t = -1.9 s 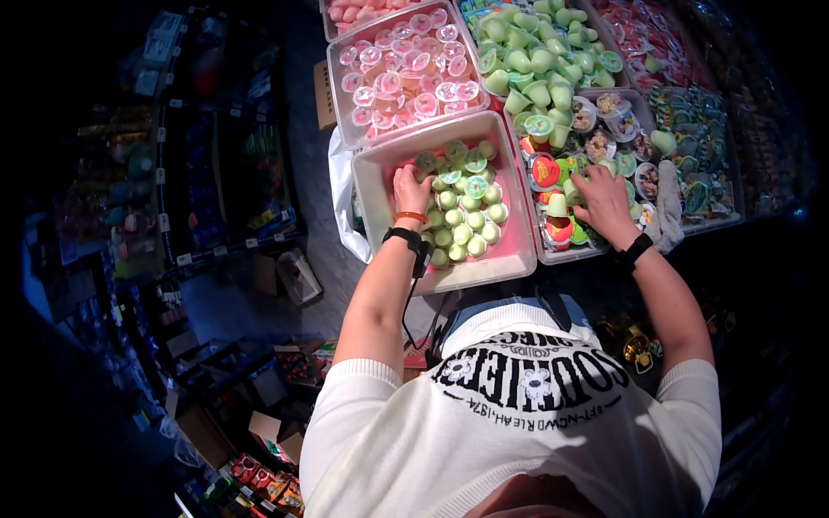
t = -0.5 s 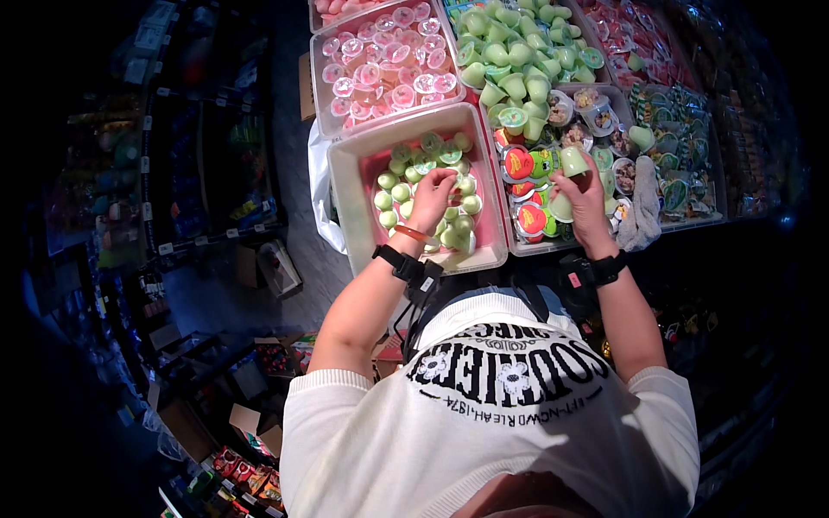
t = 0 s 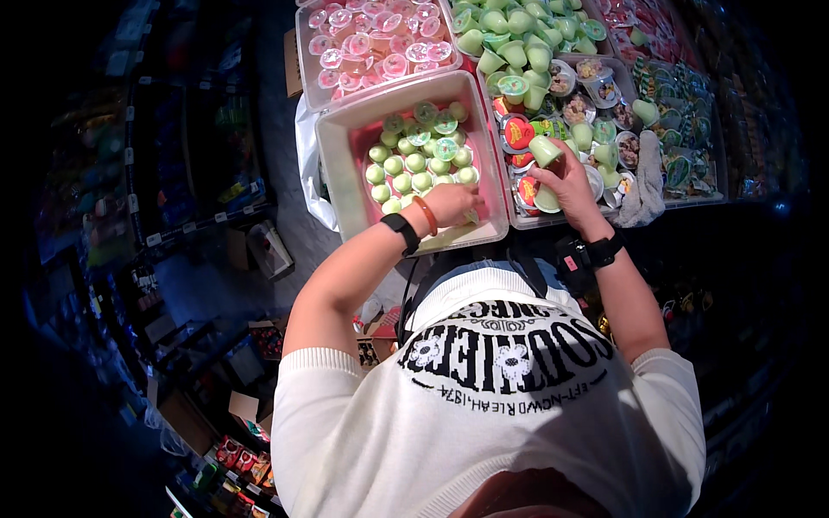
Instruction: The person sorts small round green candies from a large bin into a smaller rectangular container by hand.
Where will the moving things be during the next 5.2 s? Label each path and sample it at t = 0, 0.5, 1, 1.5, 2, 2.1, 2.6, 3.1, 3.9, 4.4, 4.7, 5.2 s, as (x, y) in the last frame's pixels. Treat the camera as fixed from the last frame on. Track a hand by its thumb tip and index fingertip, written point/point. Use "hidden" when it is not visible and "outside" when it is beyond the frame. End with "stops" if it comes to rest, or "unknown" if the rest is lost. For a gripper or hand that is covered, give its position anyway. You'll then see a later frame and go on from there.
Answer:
green jelly cup: (544, 150) (554, 160) (550, 161) (495, 177) (474, 199) (469, 179) (473, 160) stops
green jelly cup: (547, 199) (554, 207) (550, 209) (512, 215) (497, 221) (501, 222) (520, 229) (498, 204) (443, 161) (448, 166) stops
left hand: (464, 214)/(479, 204) (465, 195)/(466, 193) (457, 150)/(460, 143) (488, 196)/(502, 161) (472, 211)/(473, 176) (468, 198)/(469, 167) (475, 172)/(472, 148) (474, 180)/(470, 167) (449, 170)/(442, 163) (505, 159)/(502, 148) (563, 174)/(573, 148) (573, 169)/(568, 135)
right hand: (533, 170)/(537, 142) (542, 178)/(549, 152) (536, 182)/(543, 152) (493, 180)/(486, 190) (479, 191)/(482, 210) (483, 191)/(484, 210) (504, 202)/(501, 218) (498, 199)/(482, 188) (516, 189)/(499, 192) (596, 163)/(603, 141) (596, 159)/(601, 145) (624, 149)/(609, 137)

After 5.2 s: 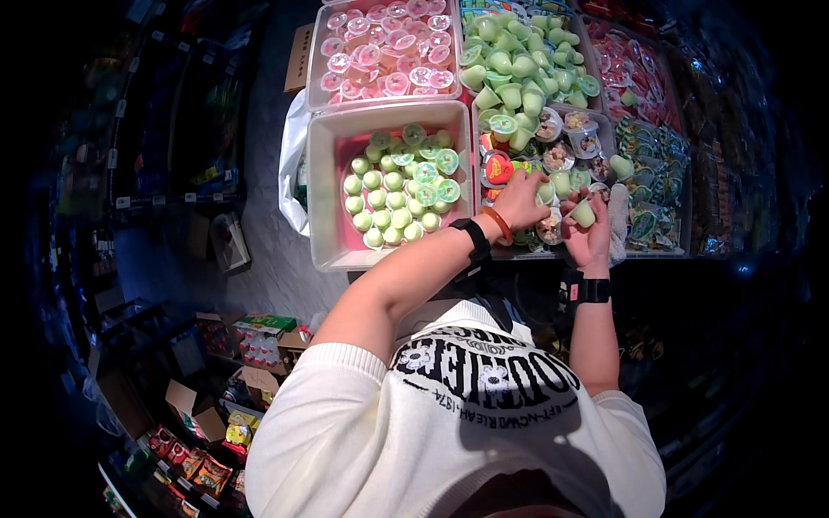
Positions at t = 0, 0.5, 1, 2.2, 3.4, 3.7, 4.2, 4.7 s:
green jelly cup: (583, 214) (514, 201) (491, 204) (469, 229) (445, 223) (411, 197) (429, 208) (443, 218)
green jelly cup: (545, 192) (453, 191) (406, 164) (404, 178) hidden hidden hidden hidden
left hand: (543, 210)/(544, 179) (451, 201)/(454, 176) (410, 178)/(401, 162) (403, 208)/(405, 182) (443, 231)/(449, 208) (420, 207)/(415, 188) (449, 224)/(437, 197) (440, 221)/(440, 199)
right hand: (595, 197)/(583, 185) (523, 208)/(519, 194) (496, 213)/(497, 196) (448, 227)/(448, 224) (450, 220)/(441, 217) (471, 208)/(459, 210) (498, 216)/(484, 214) (503, 216)/(491, 212)

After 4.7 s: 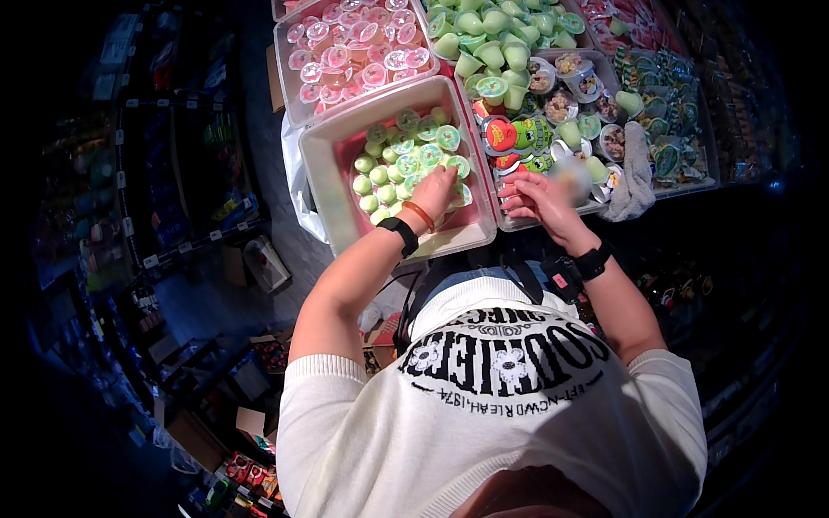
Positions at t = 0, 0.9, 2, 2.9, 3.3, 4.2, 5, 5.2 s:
green jelly cup: hidden hidden (549, 149) (353, 152) (357, 141) stops
green jelly cup: hidden hidden hidden (482, 170) (483, 179) (431, 183) (377, 167) (365, 164)
green jelly cup: hidden hidden hidden (505, 177) (507, 185) (457, 182) (462, 182) (453, 186)
left hand: (457, 200)/(452, 177) (504, 109)/(494, 81) (551, 173)/(538, 133) (369, 151)/(345, 145) (371, 146)/(348, 145) (436, 192)/(438, 172) (346, 157)/(344, 152) (369, 158)/(367, 153)
right hand: (516, 183)/(504, 181) (566, 132)/(570, 110) (558, 132)/(525, 134) (516, 144)/(489, 142) (519, 149)/(489, 150) (457, 173)/(444, 157) (464, 182)/(452, 163) (453, 189)/(440, 168)

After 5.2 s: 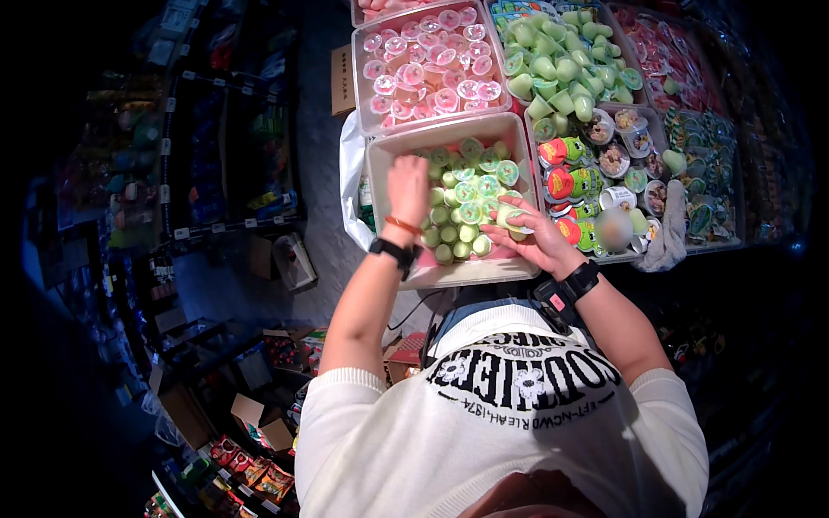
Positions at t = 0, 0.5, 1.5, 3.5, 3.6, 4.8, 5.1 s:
green jelly cup: (428, 183) (402, 172) stops
green jelly cup: (513, 219) (505, 232) (511, 229) (407, 192) stops
green jelly cup: (635, 180) (635, 180) (635, 180) hidden hidden (457, 163) (422, 217)
left hand: (432, 178)/(430, 172) (450, 197)/(442, 189) (453, 194)/(448, 189) (586, 194)/(589, 184) (592, 196)/(596, 187) (467, 175)/(452, 157) (429, 226)/(417, 214)
right hand: (511, 221)/(500, 200) (496, 235)/(490, 211) (506, 221)/(493, 218) (634, 182)/(635, 170) (632, 181)/(633, 170) (632, 219)/(627, 207) (646, 215)/(641, 194)

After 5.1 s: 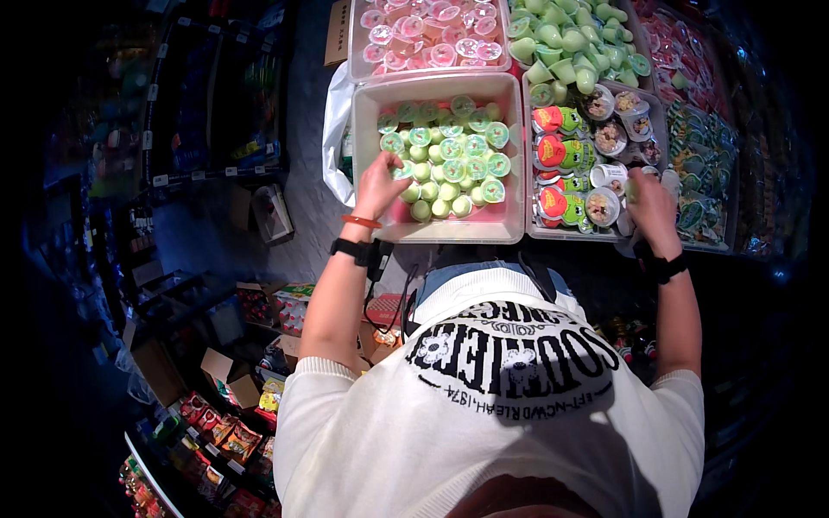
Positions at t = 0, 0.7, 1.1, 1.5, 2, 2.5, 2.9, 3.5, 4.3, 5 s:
green jelly cup: (403, 170) (420, 136) (418, 136) (418, 136) (418, 136) (418, 136) (418, 136) hidden hidden hidden
green jelly cup: (632, 189) (506, 173) (461, 168) (438, 188) (398, 159) (405, 163) (403, 164) hidden hidden hidden
green jelly cup: hidden (527, 186) (479, 190) (454, 205) (454, 201) (455, 191) (437, 196) (415, 170) (389, 140) (387, 164)
left hand: (408, 180)/(397, 166) (425, 159)/(423, 147) (430, 156)/(426, 150) (442, 204)/(439, 178) (406, 170)/(395, 146) (403, 163)/(403, 160) (444, 201)/(437, 183) (393, 151)/(392, 155) (402, 151)/(401, 151) (545, 78)/(532, 65)
right hand: (636, 199)/(633, 178) (502, 191)/(509, 159) (460, 173)/(466, 162) (436, 186)/(442, 184) (441, 180)/(436, 187) (455, 191)/(451, 177) (442, 216)/(443, 171) (455, 207)/(447, 191) (544, 88)/(556, 52) (560, 85)/(564, 60)

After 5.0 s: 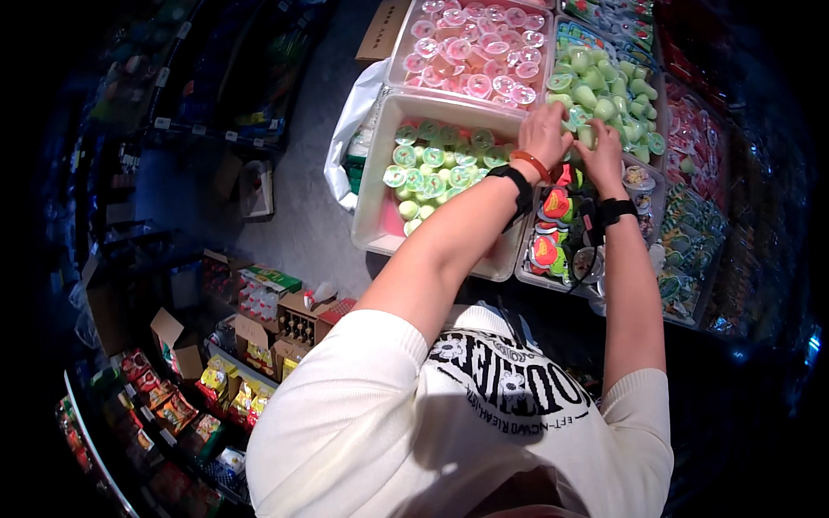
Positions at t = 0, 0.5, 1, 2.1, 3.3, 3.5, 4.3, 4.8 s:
green jelly cup: (566, 126) (445, 195) (457, 197) hidden hidden hidden hidden hidden
green jelly cup: (586, 135) (604, 136) (586, 208) (553, 230) (548, 229) (548, 233) (518, 225) (471, 240)
left hand: (567, 134)/(560, 119) (442, 207)/(450, 188) (450, 221)/(456, 207) (472, 263)/(477, 242) (482, 249)/(488, 248) (476, 238)/(477, 236) (502, 208)/(506, 203) (461, 255)/(478, 234)
right hand: (578, 143)/(589, 121) (591, 138)/(606, 124) (581, 211)/(590, 190) (560, 226)/(555, 212) (548, 224)/(545, 215) (547, 227)/(543, 217) (517, 229)/(520, 205) (513, 242)/(521, 212)

